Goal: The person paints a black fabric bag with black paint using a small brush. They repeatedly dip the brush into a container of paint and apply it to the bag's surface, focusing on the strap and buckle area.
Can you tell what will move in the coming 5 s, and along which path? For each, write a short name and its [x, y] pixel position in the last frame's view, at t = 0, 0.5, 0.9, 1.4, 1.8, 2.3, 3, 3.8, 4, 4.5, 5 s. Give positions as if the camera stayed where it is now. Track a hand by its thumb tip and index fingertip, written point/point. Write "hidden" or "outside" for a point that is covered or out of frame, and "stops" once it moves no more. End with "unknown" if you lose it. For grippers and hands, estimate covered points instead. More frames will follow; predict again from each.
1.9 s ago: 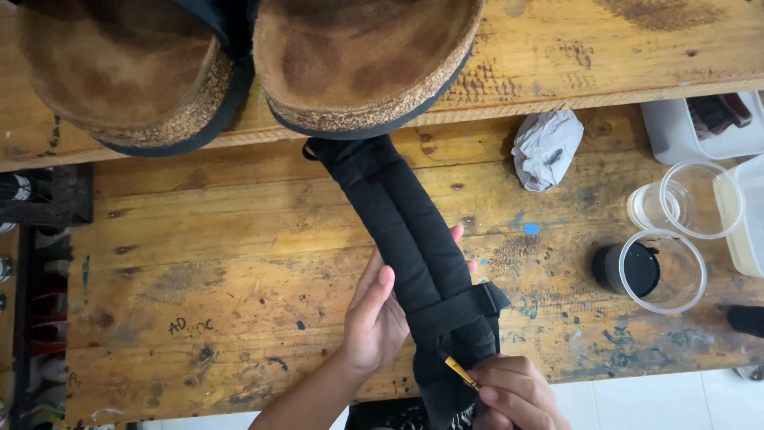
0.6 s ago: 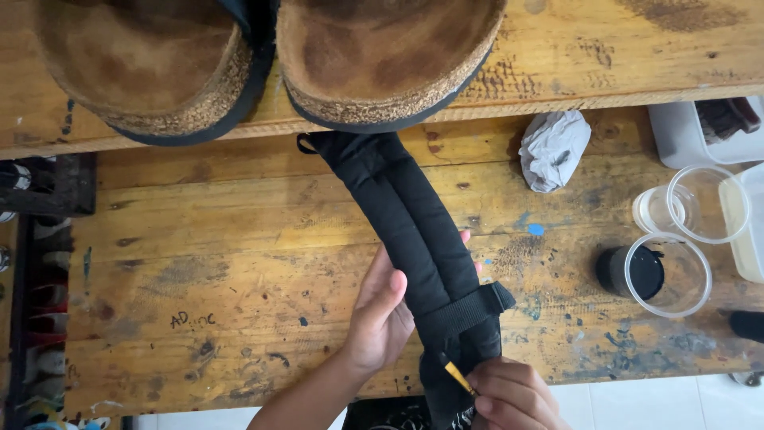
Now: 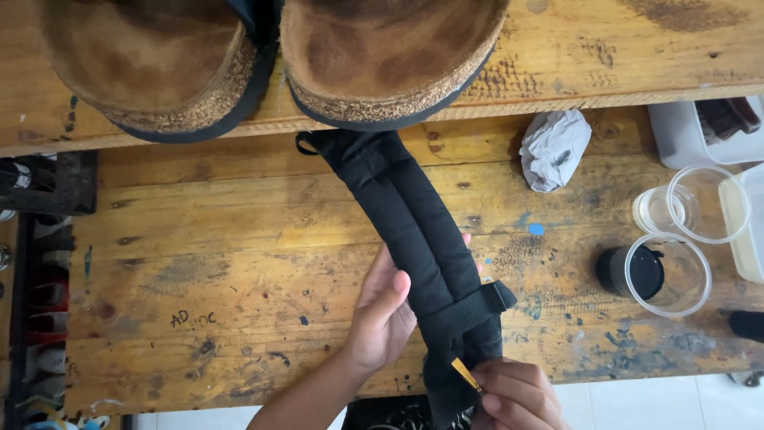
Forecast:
black padded bag strap: [434, 263] [433, 262] [432, 261] [429, 259] [433, 261] [430, 262] [431, 259] [539, 252] [548, 253] stops
small paintbrush: [479, 388] [469, 402] [467, 406] [456, 403] [486, 388] [466, 392] outside [736, 315] [736, 316] [632, 390] [554, 402]
left hand: [404, 274]/[424, 220] [404, 273]/[425, 220] [403, 272]/[421, 223] [401, 272]/[413, 218] [399, 268]/[411, 221] [395, 266]/[411, 221] [418, 266]/[395, 209] [543, 255]/[511, 187] [557, 255]/[516, 178] [564, 254]/[511, 172] [562, 250]/[518, 170]
right hand: [479, 412]/[490, 396] [473, 410]/[473, 402] [468, 406]/[465, 395] [460, 407]/[458, 395] [490, 403]/[492, 393] [471, 410]/[471, 397] [723, 305]/[720, 311] [703, 290]/[700, 292] [702, 291]/[701, 294] [662, 424]/[642, 398] outside/[557, 406]

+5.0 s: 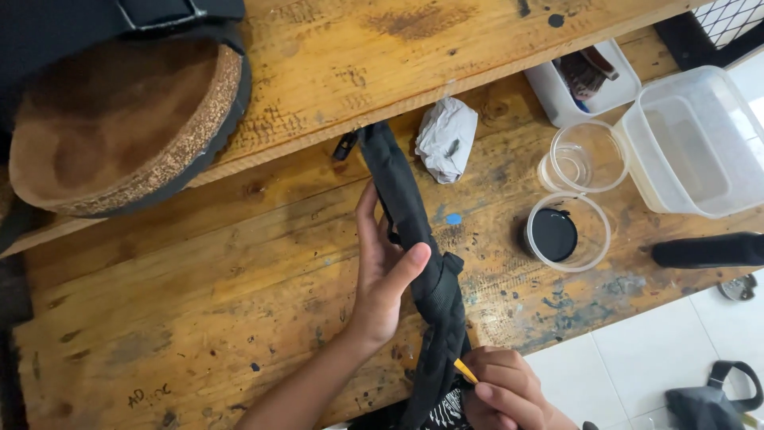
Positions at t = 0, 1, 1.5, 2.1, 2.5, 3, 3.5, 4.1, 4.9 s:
black padded bag strap: [420, 251] [398, 262] [401, 262] [400, 263] [398, 264] [398, 264] [399, 264] [411, 260] [407, 255]
small paintbrush: [480, 385] [480, 370] [485, 375] [479, 370] [479, 371] [471, 375] [501, 369] [639, 264] [634, 257]
left hand: [423, 245]/[384, 178] [360, 246]/[412, 234] [360, 249]/[417, 233] [358, 250]/[413, 239] [358, 253]/[412, 238] [358, 255]/[411, 242] [354, 253]/[405, 233] [374, 233]/[424, 225] [370, 230]/[416, 219]
right hand: [514, 423]/[485, 387] [508, 399]/[483, 376] [511, 407]/[488, 380] [501, 397]/[484, 376] [499, 397]/[483, 375] [484, 404]/[472, 379] [536, 390]/[509, 387] [596, 238]/[608, 243] [604, 236]/[615, 250]

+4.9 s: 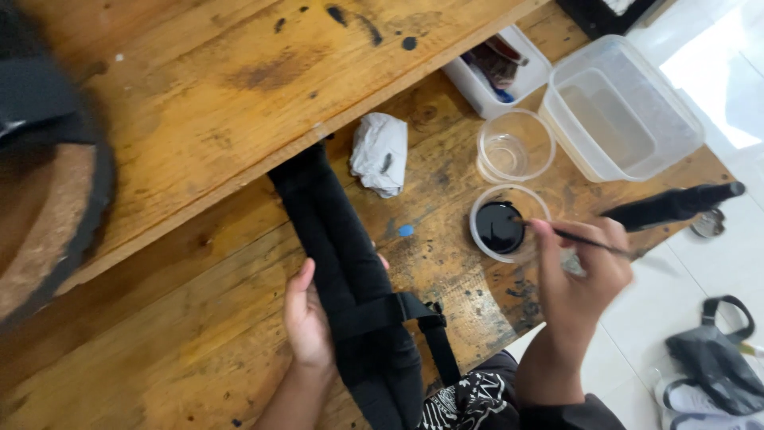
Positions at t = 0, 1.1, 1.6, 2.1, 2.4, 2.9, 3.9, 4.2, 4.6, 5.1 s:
black padded bag strap: [355, 281] [337, 302] [331, 307] stops
small paintbrush: [571, 236] [442, 403] [438, 405] [434, 403] [436, 405] [436, 404] [438, 408] [436, 405] [439, 407] [440, 412]
left hand: [311, 265]/[357, 242] [295, 278]/[350, 270] [290, 284]/[344, 269] [288, 285]/[345, 277] [289, 285]/[343, 273] [289, 284]/[328, 261] [289, 288]/[328, 262] [289, 288]/[326, 250] [289, 288]/[329, 263] [288, 288]/[332, 261]
right hand: [541, 220]/[552, 233] [458, 418]/[443, 393] [452, 422]/[439, 402] [453, 420]/[441, 403] [455, 423]/[438, 404] [452, 423]/[440, 402] [457, 418]/[446, 404] [455, 416]/[445, 404] [449, 425]/[440, 404] [446, 426]/[438, 406]

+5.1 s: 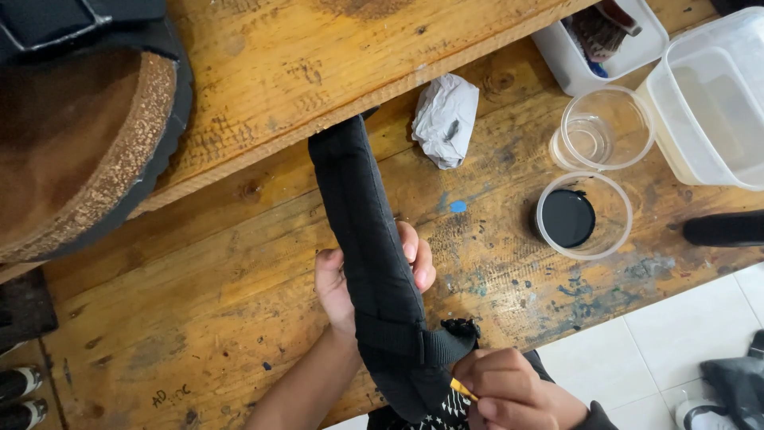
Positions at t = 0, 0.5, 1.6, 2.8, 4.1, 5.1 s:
black padded bag strap: [378, 275] [379, 275] [384, 268] [387, 256] [388, 270] [388, 267]
small paintbrush: [480, 403] [479, 390] [565, 359] [624, 223] [504, 383] [477, 377]
left hand: [340, 250]/[390, 229] [340, 252]/[395, 243] [341, 247]/[401, 227] [343, 237]/[395, 211] [342, 241]/[397, 229] [341, 244]/[374, 223]
right hand: [483, 417]/[479, 397] [500, 407]/[481, 387] [577, 370]/[580, 372] [583, 214]/[589, 215] [519, 389]/[492, 378] [469, 385]/[474, 375]

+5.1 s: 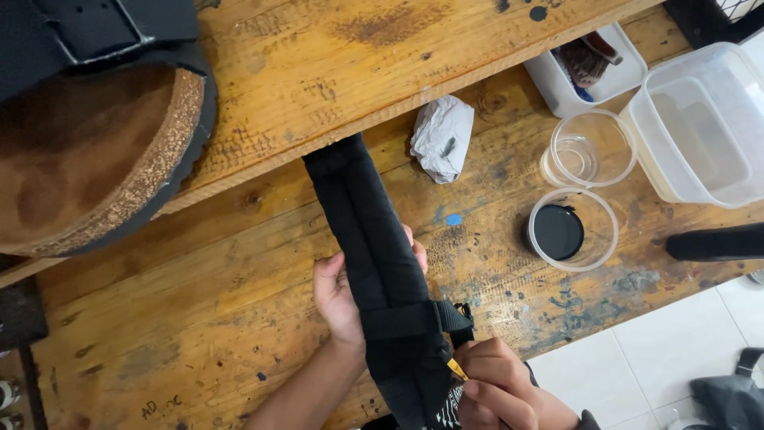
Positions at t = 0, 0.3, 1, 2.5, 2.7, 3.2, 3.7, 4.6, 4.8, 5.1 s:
black padded bag strap: [387, 277] [385, 279] [386, 278] [400, 269] [399, 269] [399, 269] [392, 271] [394, 280] stops
small paintbrush: [473, 385] [470, 381] [466, 386] [656, 282] [638, 258] [625, 247] [570, 348] [490, 387] [489, 388] [487, 379]
left hand: [341, 253]/[374, 234] [337, 256]/[358, 240] [338, 259]/[363, 243] [350, 241]/[420, 224] [349, 242]/[417, 224] [345, 243]/[415, 224] [337, 236]/[406, 221] [341, 241]/[408, 243] [340, 242]/[410, 247] [336, 245]/[407, 246]
right hand: [465, 392]/[470, 383] [470, 393]/[467, 380] [468, 396]/[464, 385] [616, 251]/[620, 252] [597, 238]/[597, 242] [587, 231]/[589, 238] [589, 378]/[580, 367] [472, 390]/[489, 385] [479, 394]/[487, 383] [474, 389]/[488, 381]

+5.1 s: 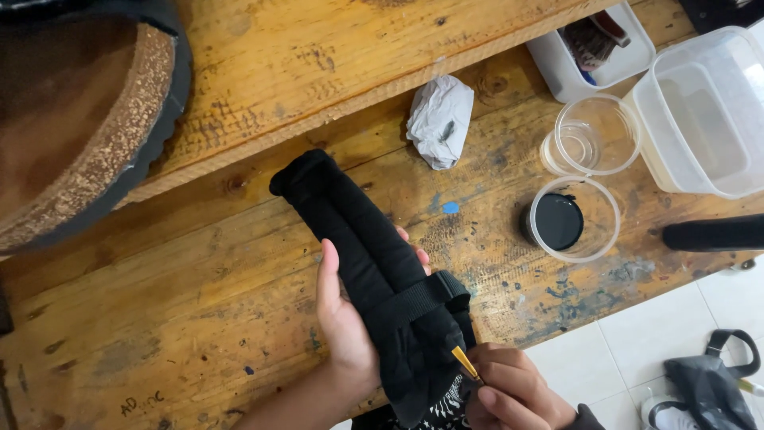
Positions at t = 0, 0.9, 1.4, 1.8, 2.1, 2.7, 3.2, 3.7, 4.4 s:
black padded bag strap: [386, 278] [382, 278] [380, 278] [378, 278] [379, 277] [396, 271] [429, 261] [425, 263] [385, 281]
small paintbrush: [485, 382] [475, 393] [470, 376] [466, 371] [467, 373] [650, 335] [624, 254] [615, 249] [642, 331]
left hand: [326, 242]/[402, 242] [321, 243]/[396, 240] [317, 249]/[394, 240] [316, 251]/[393, 240] [317, 249]/[393, 238] [347, 226]/[414, 232] [394, 228]/[404, 213] [399, 230]/[393, 210] [343, 275]/[404, 262]
right hand: [471, 392]/[486, 384] [467, 409]/[470, 384] [465, 394]/[471, 382] [480, 394]/[476, 377] [467, 400]/[472, 381] [652, 312]/[629, 332] [597, 233]/[586, 234] [589, 229]/[582, 231] [641, 324]/[612, 308]

